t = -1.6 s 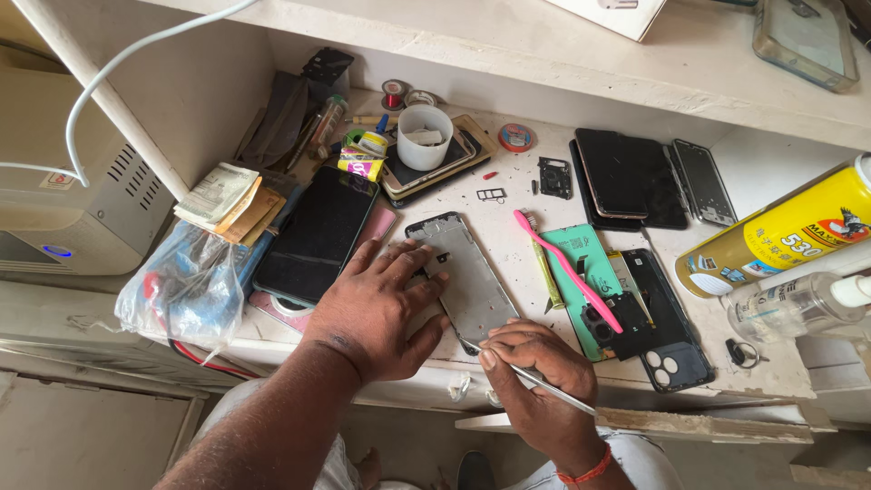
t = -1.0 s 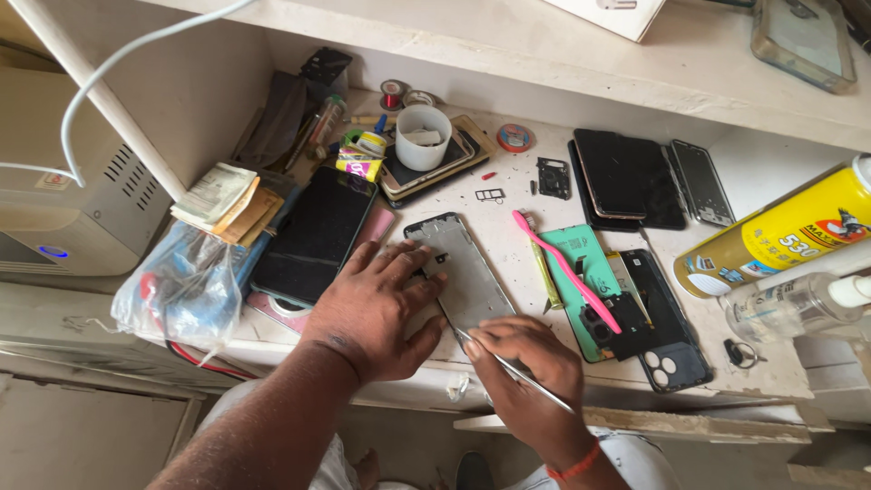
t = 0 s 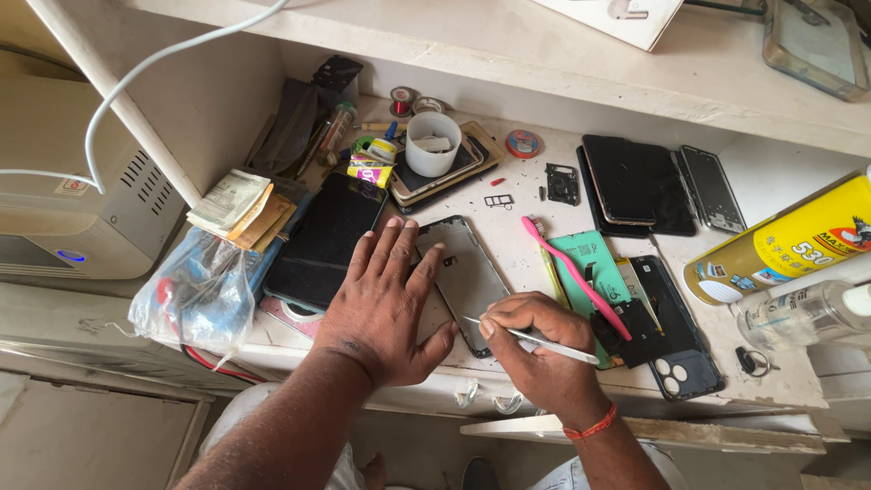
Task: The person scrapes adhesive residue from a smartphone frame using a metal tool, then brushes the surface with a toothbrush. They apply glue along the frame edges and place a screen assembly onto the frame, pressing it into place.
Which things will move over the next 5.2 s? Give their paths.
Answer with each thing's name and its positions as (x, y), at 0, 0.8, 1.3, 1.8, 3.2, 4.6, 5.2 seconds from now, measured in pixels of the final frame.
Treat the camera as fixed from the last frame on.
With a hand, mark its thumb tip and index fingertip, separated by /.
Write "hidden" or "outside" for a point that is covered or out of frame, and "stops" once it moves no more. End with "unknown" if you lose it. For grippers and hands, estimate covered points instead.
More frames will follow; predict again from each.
metal tweezers: (533, 340) (504, 339) (531, 342) (529, 343) (479, 253) (480, 252) (500, 246)
left hand: (450, 326)/(432, 241) (445, 327)/(412, 228) (435, 345)/(441, 313) (437, 349)/(444, 312) (438, 336)/(434, 281) stops
right hand: (488, 326)/(496, 326) (461, 332)/(469, 325) (484, 326)/(493, 328) (482, 328)/(492, 329) (454, 248)/(449, 232) (461, 249)/(456, 234) (480, 237)/(476, 223)

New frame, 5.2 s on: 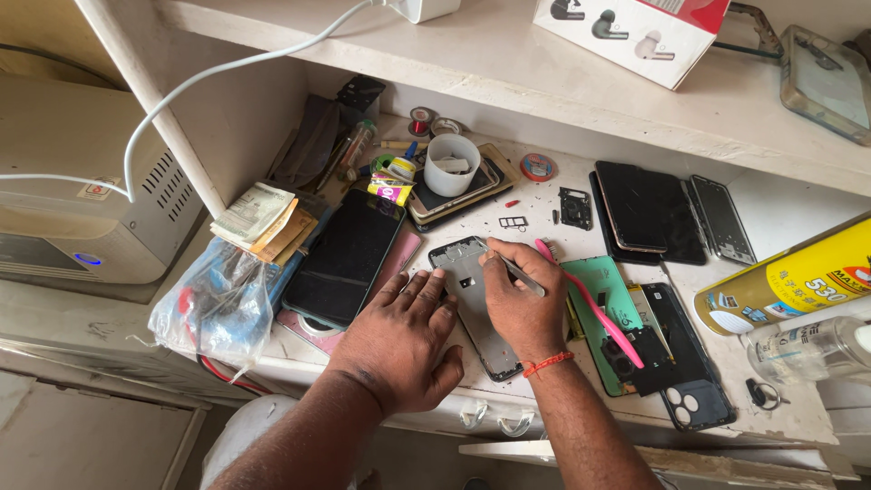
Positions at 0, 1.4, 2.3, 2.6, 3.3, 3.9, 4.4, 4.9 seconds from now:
metal tweezers: (510, 267) (481, 283) (481, 282) (481, 281) (488, 286) stops
right hand: (491, 256)/(487, 242) (456, 277)/(453, 261) (455, 276)/(449, 261) (456, 275)/(450, 260) (465, 281)/(455, 272) stops

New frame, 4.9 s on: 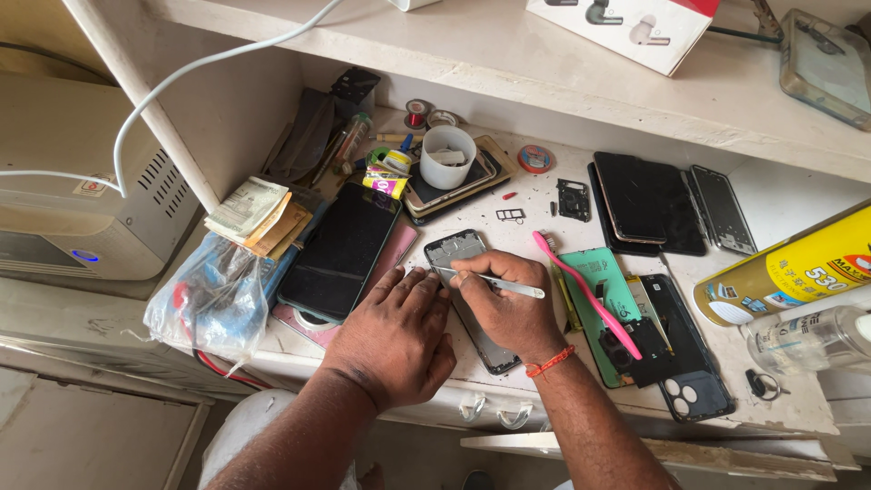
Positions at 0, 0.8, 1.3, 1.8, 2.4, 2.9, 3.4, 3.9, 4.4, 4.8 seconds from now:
metal tweezers: (490, 280) (494, 279) (487, 279) (480, 278) (501, 290) (502, 291) (515, 294) (517, 291) (523, 290) (525, 289)
right hand: (466, 275)/(455, 266) (470, 274)/(460, 266) (458, 275)/(452, 262) (456, 273)/(448, 259) (473, 284)/(466, 282) (473, 287)/(465, 285) (483, 283)/(481, 299) (484, 283)/(480, 297) (486, 281)/(486, 297) (493, 284)/(488, 300)

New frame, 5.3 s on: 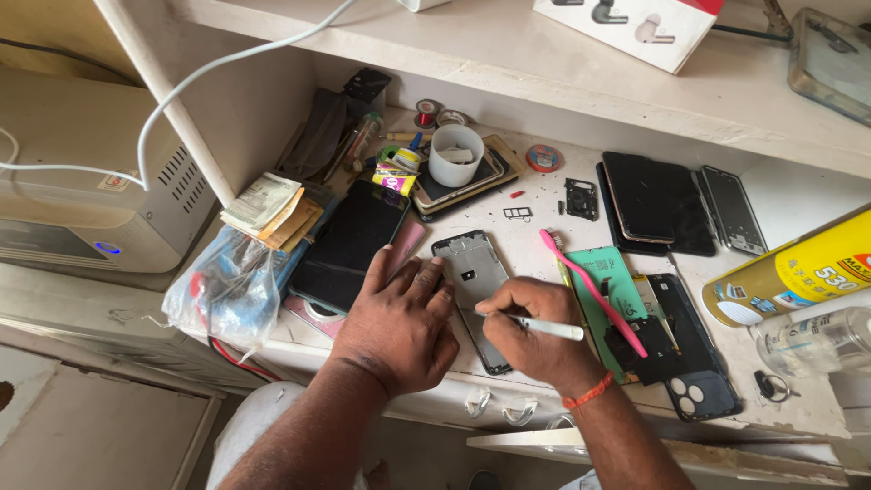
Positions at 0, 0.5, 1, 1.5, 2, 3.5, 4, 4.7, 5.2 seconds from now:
metal tweezers: (524, 321) (537, 350) (549, 379) (553, 391) (552, 389) (558, 356) (534, 318) stops
left hand: (445, 335)/(444, 289) (446, 333)/(444, 287) (453, 333)/(445, 283) (451, 334)/(444, 285) (453, 333)/(444, 283) (464, 345)/(442, 289) (472, 342)/(467, 284) stops
right hand: (492, 316)/(487, 313) (502, 339)/(497, 335) (517, 368)/(507, 364) (526, 378)/(514, 377) (526, 380)/(515, 375) (530, 370)/(520, 368) (508, 337)/(511, 339) (511, 331)/(513, 334) (513, 331)/(513, 336)

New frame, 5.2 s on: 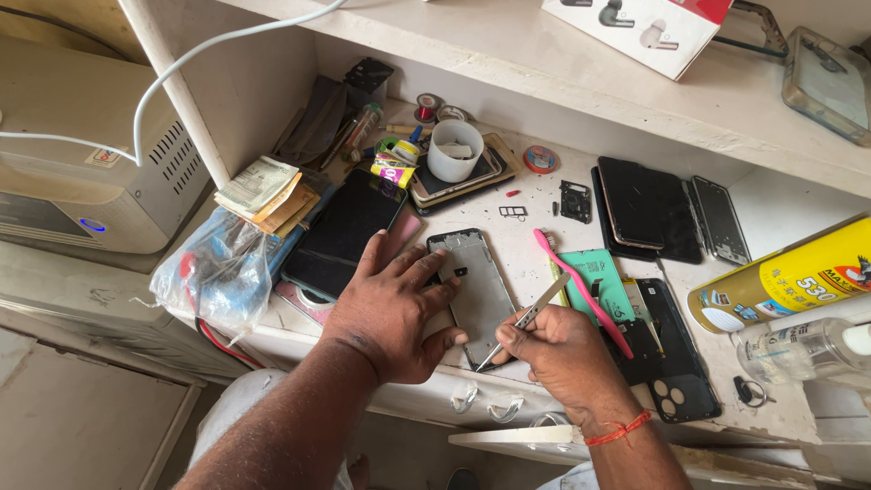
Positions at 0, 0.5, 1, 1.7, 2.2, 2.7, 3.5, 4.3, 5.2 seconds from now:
metal tweezers: (524, 321) (541, 323) (533, 321) (544, 319) (531, 319) (534, 319) (530, 321) (521, 318) (574, 329)
right hand: (501, 329)/(501, 334) (522, 328)/(519, 329) (510, 332)/(510, 332) (523, 325)/(519, 327) (507, 329)/(506, 332) (512, 328)/(511, 331) (512, 329)/(511, 331) (500, 333)/(500, 334) (576, 318)/(555, 344)

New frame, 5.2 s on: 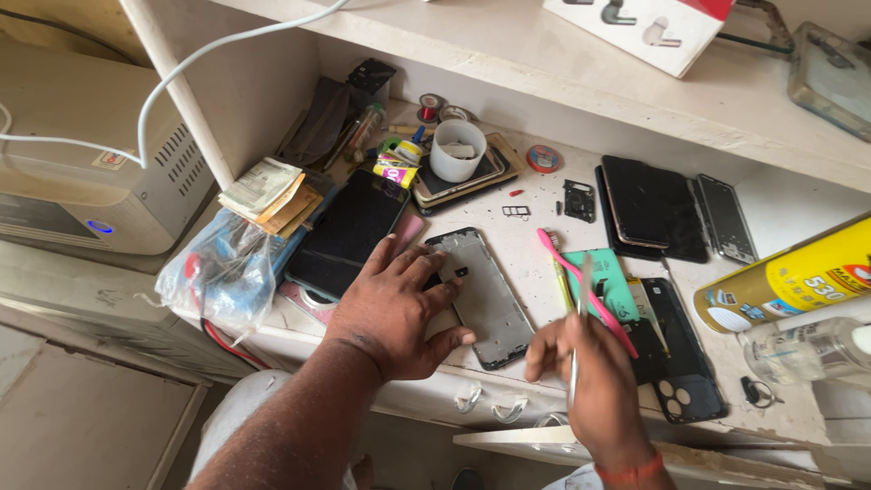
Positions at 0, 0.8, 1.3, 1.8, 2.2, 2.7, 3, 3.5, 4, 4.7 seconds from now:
metal tweezers: (578, 329) (558, 353) (560, 422) (557, 423) (558, 424) (556, 415) (571, 383) (545, 334) (575, 342) (617, 381)
right hand: (580, 317)/(559, 343) (534, 353)/(528, 356) (564, 376)/(536, 395) (522, 406)/(529, 383) (521, 403)/(529, 387) (519, 396)/(520, 381) (526, 380)/(519, 370) (510, 338)/(516, 374) (551, 337)/(535, 357) (615, 378)/(576, 393)

